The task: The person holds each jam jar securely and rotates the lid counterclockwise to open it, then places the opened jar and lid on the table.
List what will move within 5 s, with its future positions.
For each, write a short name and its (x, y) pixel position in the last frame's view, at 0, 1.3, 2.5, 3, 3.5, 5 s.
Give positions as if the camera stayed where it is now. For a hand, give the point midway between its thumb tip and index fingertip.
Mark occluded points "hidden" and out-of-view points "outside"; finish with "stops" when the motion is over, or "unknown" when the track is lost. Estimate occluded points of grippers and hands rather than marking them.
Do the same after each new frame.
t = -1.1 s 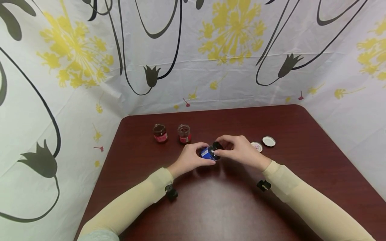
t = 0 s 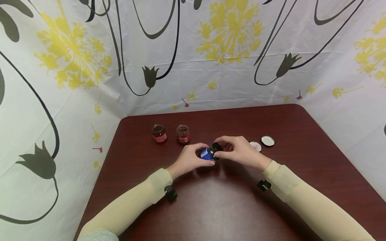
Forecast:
black jar lid with white inside: (217, 150) (216, 151) (218, 151) (222, 151) (224, 153) (230, 157)
right hand: (219, 149) (219, 151) (223, 151) (225, 153) (228, 154) (235, 158)

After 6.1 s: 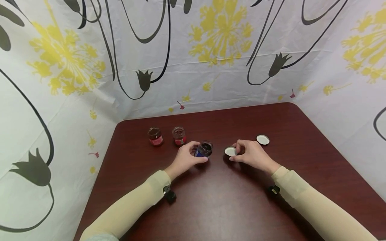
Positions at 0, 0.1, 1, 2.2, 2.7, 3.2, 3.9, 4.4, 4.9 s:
jam jar with blue label: (203, 150) (203, 150) (199, 144) (198, 142) (196, 141) stops
left hand: (207, 151) (207, 151) (204, 145) (202, 143) (201, 141) stops

